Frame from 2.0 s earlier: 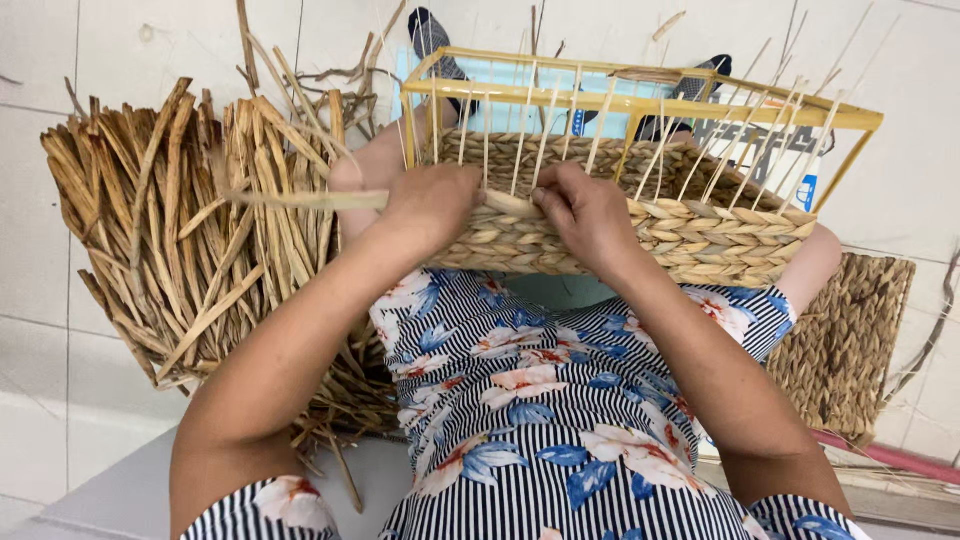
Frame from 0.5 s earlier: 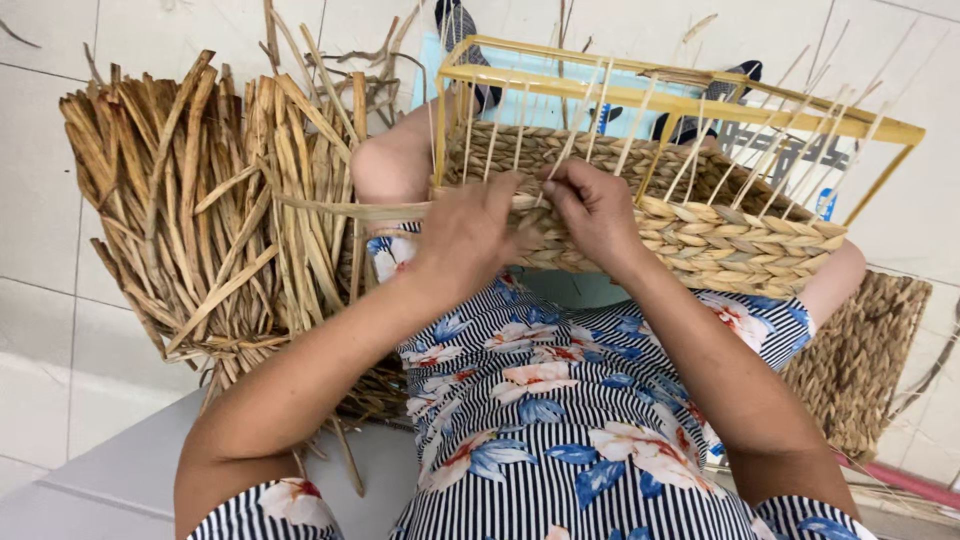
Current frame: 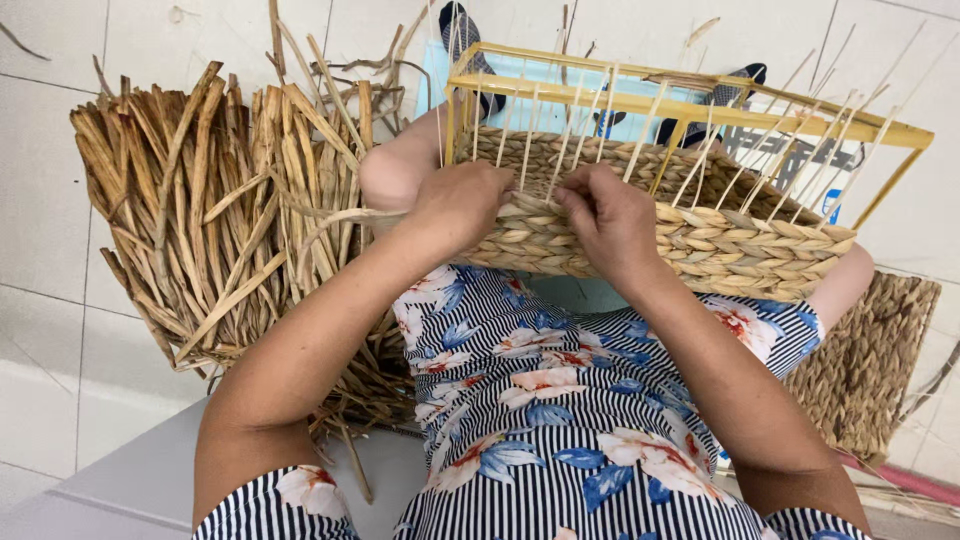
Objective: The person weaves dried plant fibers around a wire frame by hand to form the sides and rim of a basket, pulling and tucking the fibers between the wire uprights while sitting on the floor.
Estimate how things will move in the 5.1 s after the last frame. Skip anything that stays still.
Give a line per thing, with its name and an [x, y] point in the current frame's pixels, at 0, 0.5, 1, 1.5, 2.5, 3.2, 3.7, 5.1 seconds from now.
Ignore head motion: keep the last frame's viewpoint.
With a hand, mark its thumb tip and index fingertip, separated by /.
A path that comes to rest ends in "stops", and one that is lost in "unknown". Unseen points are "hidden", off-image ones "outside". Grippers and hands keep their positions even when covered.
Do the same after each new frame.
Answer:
partly woven wire-frame basket: [663, 192] [672, 185] [671, 190] [658, 191] [643, 190] [643, 192] [649, 189] [665, 180]
wide flat dried fiber strand: hidden hidden hidden hidden [301, 166] [359, 115] [490, 191] [374, 223]
long thin dried fiber strand: [348, 214] [326, 156] [434, 260] [377, 264] [422, 282] [415, 274] [394, 283] [394, 283]
left hand: [501, 196]/[497, 194] [486, 176]/[480, 171] [522, 200]/[535, 212] [506, 211]/[500, 192] [324, 232]/[311, 234] [323, 214]/[320, 195] [333, 249]/[335, 230] [491, 217]/[500, 195]
right hand: [554, 191]/[559, 178] [536, 190]/[539, 184] [541, 197]/[543, 181] [529, 193]/[533, 193] [563, 190]/[567, 178] [538, 197]/[529, 184] [620, 157]/[609, 145] [532, 230]/[534, 219]

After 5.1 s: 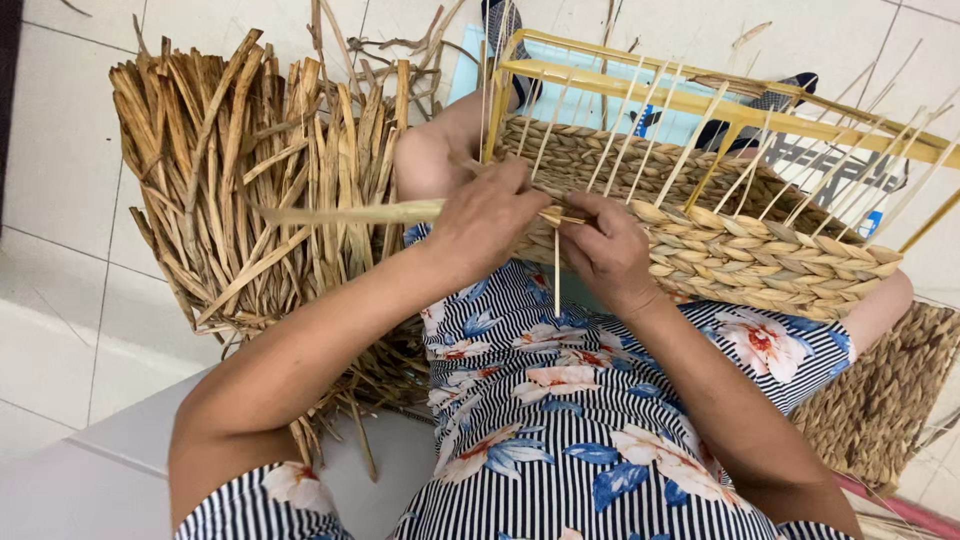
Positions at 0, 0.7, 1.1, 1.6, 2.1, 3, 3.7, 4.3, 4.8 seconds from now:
wide flat dried fiber strand: [405, 213] [414, 230] [404, 234] [400, 196] [514, 215] [483, 250] [371, 145] [465, 79] [463, 71]
long thin dried fiber strand: [473, 165] hidden hidden hidden [398, 75] [366, 201] [347, 197] [358, 225] [475, 211]
left hand: [521, 216]/[533, 195] [534, 225]/[540, 205] [528, 217]/[535, 202] [526, 189]/[516, 186] [525, 148]/[519, 139] [498, 183]/[495, 178] [490, 176]/[495, 173] [488, 199]/[494, 179] [457, 214]/[452, 214]
right hand: [561, 232]/[565, 221] [570, 183]/[575, 191] [573, 186]/[578, 194] [575, 186]/[580, 193] [553, 194]/[555, 189] [544, 186]/[537, 176] [551, 175]/[552, 173] [530, 193]/[536, 185] [532, 189]/[542, 187]

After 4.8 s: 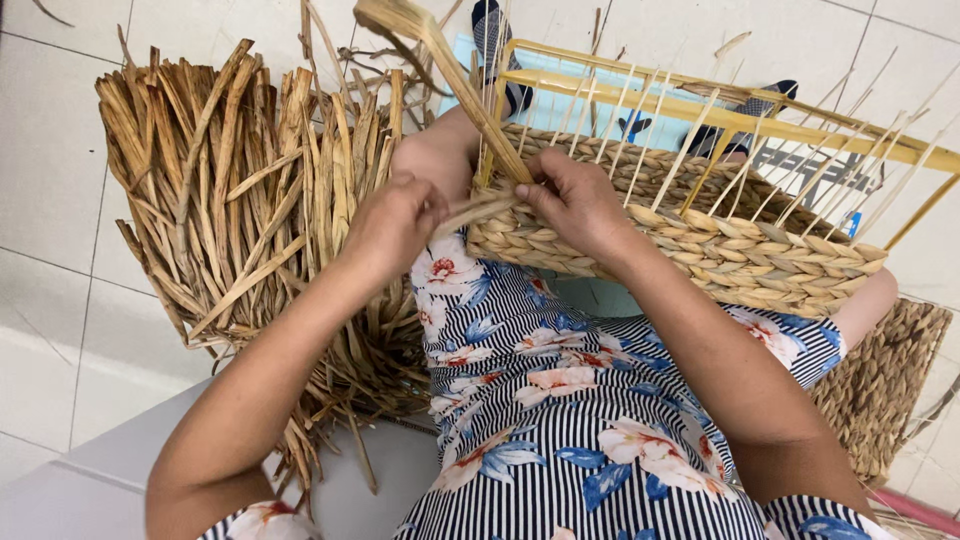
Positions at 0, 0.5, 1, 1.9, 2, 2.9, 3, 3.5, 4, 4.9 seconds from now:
wide flat dried fiber strand: [450, 75] [433, 86] [374, 158] [416, 184] [376, 176] [479, 192] [464, 197] [452, 195] [437, 204] [343, 252]
long thin dried fiber strand: [465, 214] [446, 247] [435, 271] [503, 217] [493, 204] [383, 69] [391, 78] [521, 51] [460, 172] [387, 153]
left hand: [447, 218]/[442, 218] [499, 176]/[498, 174] [508, 199]/[501, 158] [474, 236]/[473, 208] [470, 196]/[464, 184] [468, 200]/[461, 175] [468, 175]/[461, 164] [475, 129]/[490, 122] [432, 143]/[428, 128] [480, 226]/[465, 201]
right hand: [521, 192]/[531, 190] [523, 197]/[532, 191] [520, 191]/[510, 181] [517, 168]/[514, 171] [517, 169]/[515, 172] [490, 171]/[498, 168] [492, 174]/[499, 166] [487, 169]/[483, 163] [501, 173]/[495, 151] [506, 182]/[496, 164]

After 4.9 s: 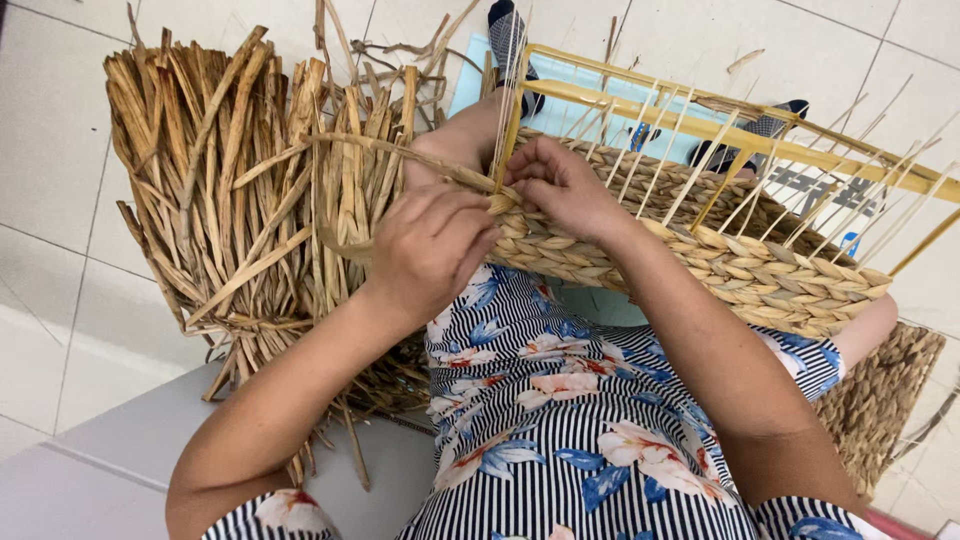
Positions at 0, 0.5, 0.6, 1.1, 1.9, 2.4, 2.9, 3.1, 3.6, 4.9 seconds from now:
partly woven wire-frame basket: [701, 206] [710, 207] [706, 207] [707, 205] [697, 192] [670, 197] [659, 195] [654, 188] [649, 180] [624, 180]
wide flat dried fiber strand: [360, 252] [334, 174] [320, 191] [397, 129] [897, 100] [678, 142] [615, 207] [611, 195] [644, 198] [572, 226]
long thin dried fiber strand: [405, 153] [338, 128] [357, 134] [470, 174] [730, 266] [683, 388] [627, 360] [616, 361] [564, 375] [596, 366]
left hand: [499, 233]/[486, 208] [464, 178]/[462, 174] [466, 180]/[465, 180] [468, 194]/[457, 178] [446, 116]/[454, 107] [479, 177]/[488, 165] [545, 215]/[521, 189] [563, 223]/[537, 191] [752, 275]/[775, 262] [729, 235]/[740, 229]
right hand: [523, 188]/[514, 170] [526, 191]/[516, 170] [527, 191]/[518, 166] [484, 181]/[494, 173] [899, 151]/[900, 158] [847, 225]/[866, 231] [761, 255]/[775, 249] [761, 250]/[771, 251] [759, 235]/[766, 227] [742, 229]/[749, 223]

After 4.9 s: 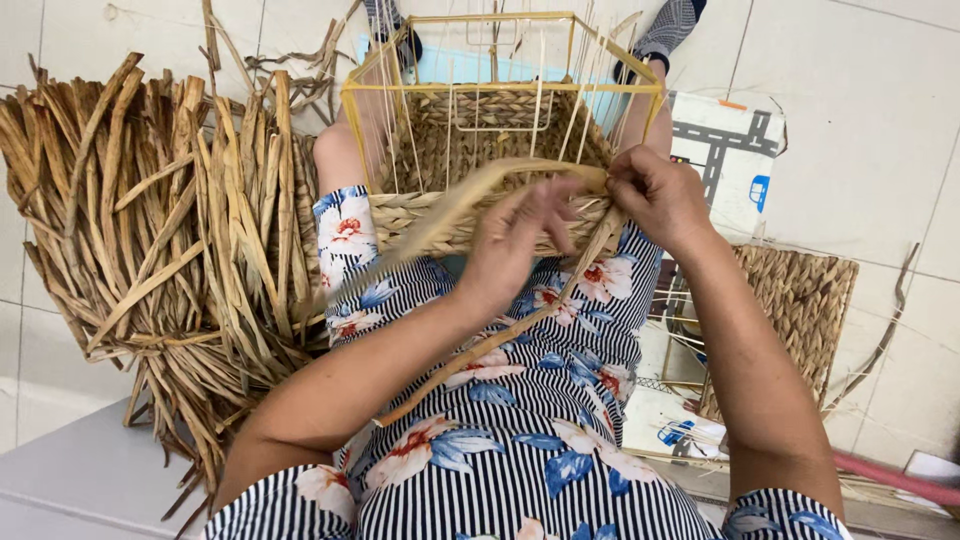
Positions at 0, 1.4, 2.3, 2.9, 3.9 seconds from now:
wide flat dried fiber strand: [458, 202] [465, 216] [581, 194] [418, 217] [552, 198]
long thin dried fiber strand: [502, 336] [428, 391] [461, 73] hidden hidden
left hand: [559, 184]/[580, 178] [581, 233]/[588, 224] [566, 186]/[569, 189] [573, 209]/[569, 181] [517, 196]/[510, 181]
right hand: [613, 181]/[619, 174] [612, 166]/[610, 168] [597, 193]/[604, 193] [581, 211]/[579, 198] [585, 181]/[594, 178]

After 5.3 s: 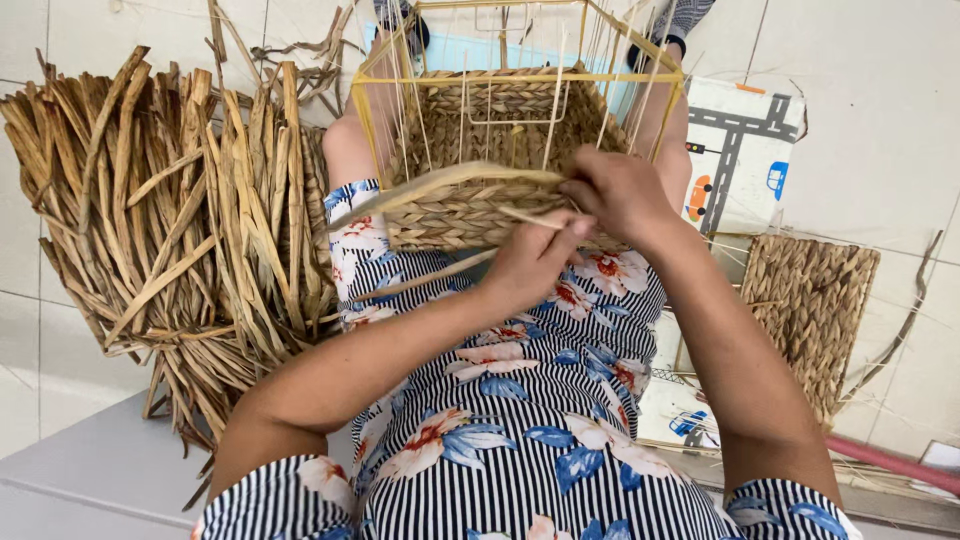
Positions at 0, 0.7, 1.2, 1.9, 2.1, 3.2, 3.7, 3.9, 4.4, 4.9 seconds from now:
wide flat dried fiber strand: [450, 177] [420, 229] [450, 210] [407, 231] [365, 254] [532, 209] [515, 189] [471, 153] [459, 94] [471, 174]
long thin dried fiber strand: [427, 278] hidden hidden [411, 117] [429, 112] [383, 262] [441, 231] [465, 219] hidden hidden
left hand: [564, 206]/[572, 229] [530, 199]/[532, 193] [524, 229]/[529, 210] [531, 201]/[537, 188] [539, 182]/[538, 178] [512, 222]/[502, 184] [491, 190]/[474, 181] [465, 165]/[450, 145] [522, 151]/[527, 139] [497, 172]/[504, 155]
right hand: [569, 186]/[578, 174] [575, 170]/[570, 162] [573, 167]/[568, 160] [549, 186]/[554, 173] [560, 195]/[569, 181] [549, 169]/[544, 161] [540, 181]/[551, 163] [526, 193]/[543, 186] [539, 168]/[552, 164] [533, 189]/[535, 165]

